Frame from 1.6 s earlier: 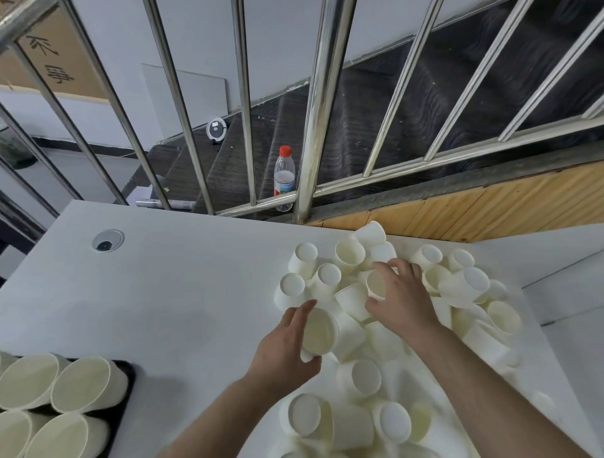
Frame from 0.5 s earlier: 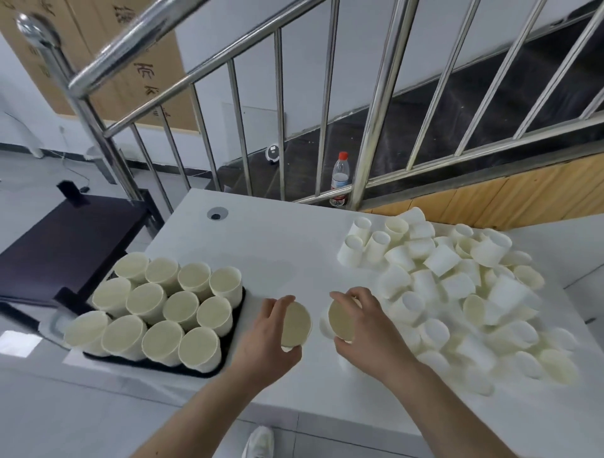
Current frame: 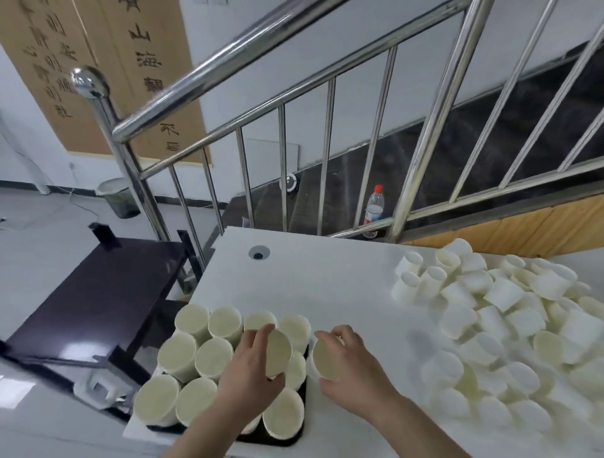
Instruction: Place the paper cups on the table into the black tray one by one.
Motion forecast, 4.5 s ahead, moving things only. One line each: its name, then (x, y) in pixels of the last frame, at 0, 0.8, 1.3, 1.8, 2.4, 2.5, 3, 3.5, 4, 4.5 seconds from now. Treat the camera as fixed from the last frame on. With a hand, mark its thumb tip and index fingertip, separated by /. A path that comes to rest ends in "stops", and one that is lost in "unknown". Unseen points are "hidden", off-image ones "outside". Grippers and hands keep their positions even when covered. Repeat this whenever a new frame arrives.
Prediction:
white paper cup: (276, 353) (260, 358) (260, 365) (260, 362) (246, 364) stops
white paper cup: (326, 360) (290, 363) (287, 369) (287, 368) (281, 368) stops
left hand: (282, 371)/(274, 323) (257, 370)/(255, 324) (264, 368)/(257, 329) (268, 361)/(264, 328) (392, 381)/(383, 345) (417, 391)/(408, 353) (438, 358)/(427, 326) (387, 303)/(380, 282) (387, 297)/(380, 277) (412, 289)/(396, 265)
right hand: (325, 372)/(314, 328) (275, 370)/(275, 329) (276, 375)/(281, 342) (283, 362)/(290, 334) (415, 379)/(413, 343) (444, 389)/(441, 352) (476, 365)/(471, 335) (410, 294)/(407, 273) (405, 288)/(398, 277) (410, 280)/(400, 280)

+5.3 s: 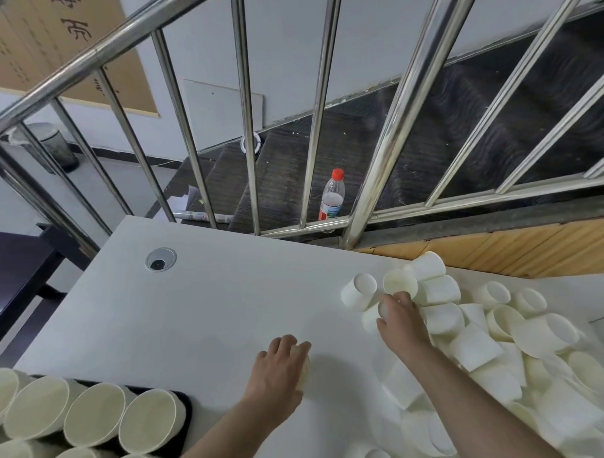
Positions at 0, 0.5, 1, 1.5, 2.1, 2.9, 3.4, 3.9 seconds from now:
white paper cup: (299, 371) (300, 371) (301, 372) (302, 372) (300, 372) outside outside outside
white paper cup: (376, 317) (345, 329) (331, 345) (350, 359) (344, 367) outside outside outside
left hand: (303, 382)/(311, 336) (348, 366)/(320, 302) (345, 366)/(336, 311) (322, 386)/(312, 328) (300, 383)/(308, 338) outside outside outside/(30, 451)
right hand: (380, 314)/(381, 302) (367, 316)/(358, 309) (349, 322)/(346, 324) (371, 362)/(358, 352) (338, 385)/(334, 340) outside/(299, 457) outside outside

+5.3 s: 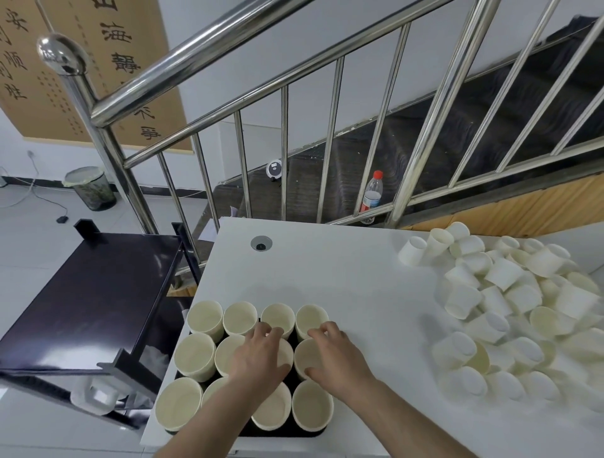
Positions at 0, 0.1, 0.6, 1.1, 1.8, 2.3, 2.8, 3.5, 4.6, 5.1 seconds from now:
white paper cup: (462, 300) (462, 300) (462, 300) (462, 300) (457, 299) (448, 293) (447, 302) (428, 306) (407, 299) (402, 304)
white paper cup: (462, 278) (462, 278) (462, 278) (462, 278) (462, 278) (462, 278) (462, 278) (462, 278) (443, 278) (433, 293)
left hand: (290, 359)/(284, 327) (298, 354)/(292, 324) (403, 369)/(393, 333) (455, 338)/(444, 309) (445, 295)/(435, 276) (443, 295)/(432, 278) (442, 299)/(433, 282) (439, 312)/(437, 277) (432, 294)/(416, 267) (416, 304)/(408, 277)
right hand: (306, 364)/(307, 330) (313, 361)/(314, 325) (426, 366)/(424, 331) (487, 340)/(484, 310) (460, 303)/(469, 278) (463, 293)/(454, 293) (453, 309)/(450, 280) (445, 304)/(438, 269) (449, 292)/(444, 260) (437, 307)/(431, 279)

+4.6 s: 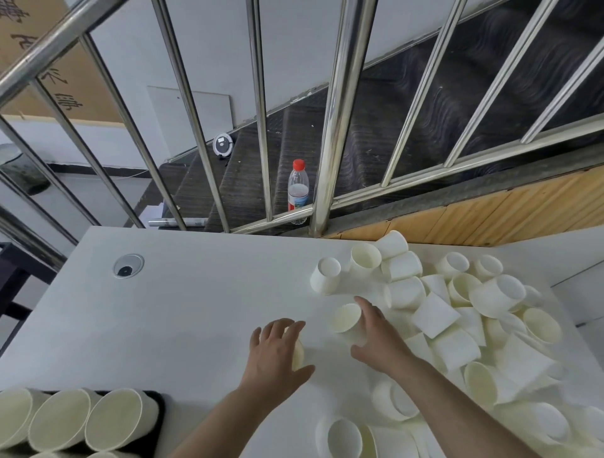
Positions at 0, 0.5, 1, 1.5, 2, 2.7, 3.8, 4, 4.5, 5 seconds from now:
white paper cup: (294, 355) (290, 359) (293, 360) (295, 359) (285, 393) outside outside outside outside outside
white paper cup: (350, 322) (328, 349) (336, 355) (329, 357) (333, 392) outside outside outside stops
left hand: (315, 360)/(304, 315) (296, 372)/(295, 328) (296, 373)/(297, 328) (297, 371)/(303, 327) (288, 420)/(291, 362) outside outside/(31, 444) outside/(37, 450) outside/(47, 451) outside/(125, 446)
right hand: (352, 346)/(356, 296) (328, 373)/(330, 327) (324, 377)/(337, 318) (325, 370)/(319, 329) (323, 416)/(314, 362) outside outside/(66, 453) outside/(76, 457) outside/(80, 456) outside/(148, 453)

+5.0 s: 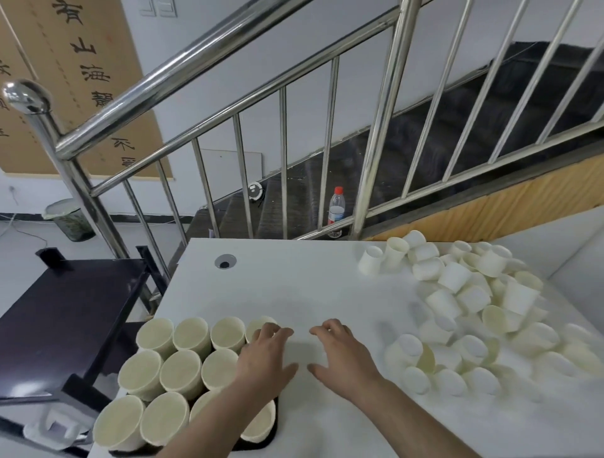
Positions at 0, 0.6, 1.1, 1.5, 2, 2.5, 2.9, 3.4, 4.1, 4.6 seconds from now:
white paper cup: (371, 260) (371, 260) (371, 260) (371, 260) (370, 264) (370, 269) (387, 272) (384, 296) (387, 296) (383, 299)
white paper cup: (444, 304) (444, 304) (444, 304) hidden hidden hidden hidden (442, 303) (432, 297) (406, 302)
left hand: (300, 356)/(294, 321) (418, 356)/(409, 322) (403, 295)/(396, 273) (370, 278)/(362, 261) (364, 278)/(355, 262) (379, 273)/(359, 250) (396, 268)/(381, 247) (389, 300)/(382, 272) (392, 300)/(386, 273) (386, 303)/(382, 276)
right hand: (308, 357)/(309, 323) (441, 356)/(437, 324) (421, 304)/(420, 284) (382, 274)/(375, 254) (374, 266)/(365, 251) (379, 254)/(374, 253) (399, 264)/(388, 268) (442, 298)/(438, 288) (435, 289)/(438, 294) (417, 302)/(416, 301)

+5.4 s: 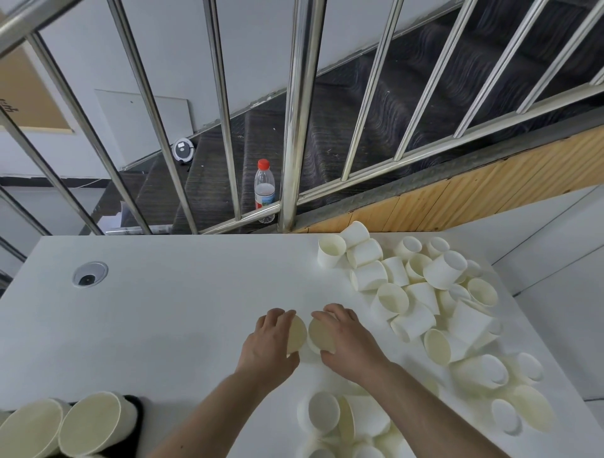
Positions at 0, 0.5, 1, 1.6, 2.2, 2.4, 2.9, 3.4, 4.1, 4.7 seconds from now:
white paper cup: (293, 334) (268, 401) outside outside outside outside outside outside outside outside
white paper cup: (323, 334) (321, 381) outside outside outside outside outside outside outside outside
left hand: (297, 345)/(293, 302) (275, 415)/(267, 356) outside outside outside outside outside outside outside outside
right hand: (324, 343)/(313, 305) (317, 411)/(304, 355) outside outside outside outside outside outside outside outside

